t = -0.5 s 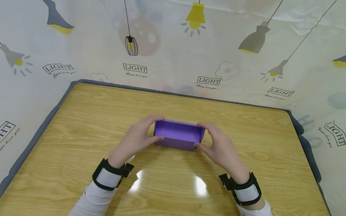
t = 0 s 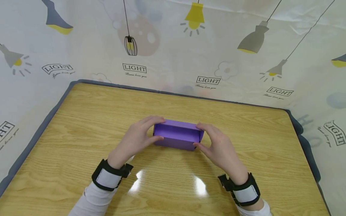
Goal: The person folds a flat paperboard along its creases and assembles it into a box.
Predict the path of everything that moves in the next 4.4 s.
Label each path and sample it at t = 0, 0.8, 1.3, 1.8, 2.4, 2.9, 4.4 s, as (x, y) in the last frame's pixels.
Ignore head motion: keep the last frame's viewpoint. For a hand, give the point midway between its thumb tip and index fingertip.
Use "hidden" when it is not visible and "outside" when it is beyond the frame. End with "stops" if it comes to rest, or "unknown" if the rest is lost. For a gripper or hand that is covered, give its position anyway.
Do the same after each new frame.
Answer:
left hand: (166, 129) (165, 131) (164, 132) (164, 133) (161, 123) (162, 124) (165, 136)
right hand: (195, 134) (194, 137) (193, 138) (194, 139) (193, 132) (193, 133) (191, 140)

